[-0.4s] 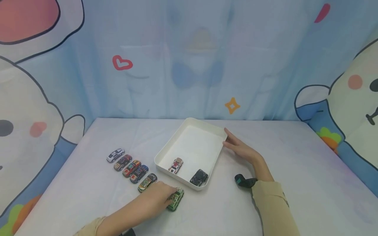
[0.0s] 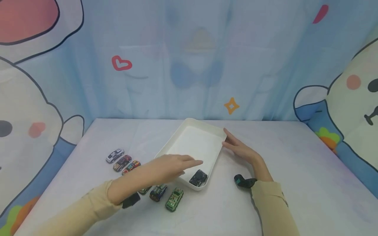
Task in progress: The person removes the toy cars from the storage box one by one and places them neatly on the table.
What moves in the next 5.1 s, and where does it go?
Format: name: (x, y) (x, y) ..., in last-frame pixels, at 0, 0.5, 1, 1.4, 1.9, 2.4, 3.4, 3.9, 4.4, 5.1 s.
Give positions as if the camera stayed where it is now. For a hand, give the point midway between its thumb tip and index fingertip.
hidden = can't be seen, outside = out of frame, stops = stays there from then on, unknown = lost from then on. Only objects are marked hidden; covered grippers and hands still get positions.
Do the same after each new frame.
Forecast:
black toy tank: (198, 178) (198, 181) (198, 181) (197, 180) (198, 177) (188, 175) (191, 207) stops
left hand: (201, 169) (210, 179) (209, 179) (209, 177) (206, 174) (199, 176) (203, 206) (203, 205) (196, 192) (188, 163)

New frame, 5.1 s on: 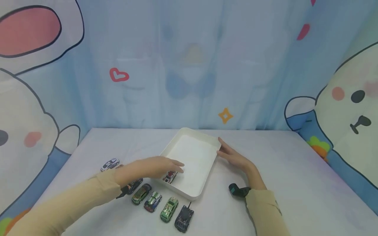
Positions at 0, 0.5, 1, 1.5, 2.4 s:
white and red toy car: (170, 176) (170, 177) (174, 176) (175, 172) (126, 145)
left hand: (183, 171) (182, 176) (182, 176) (182, 172) (137, 150)

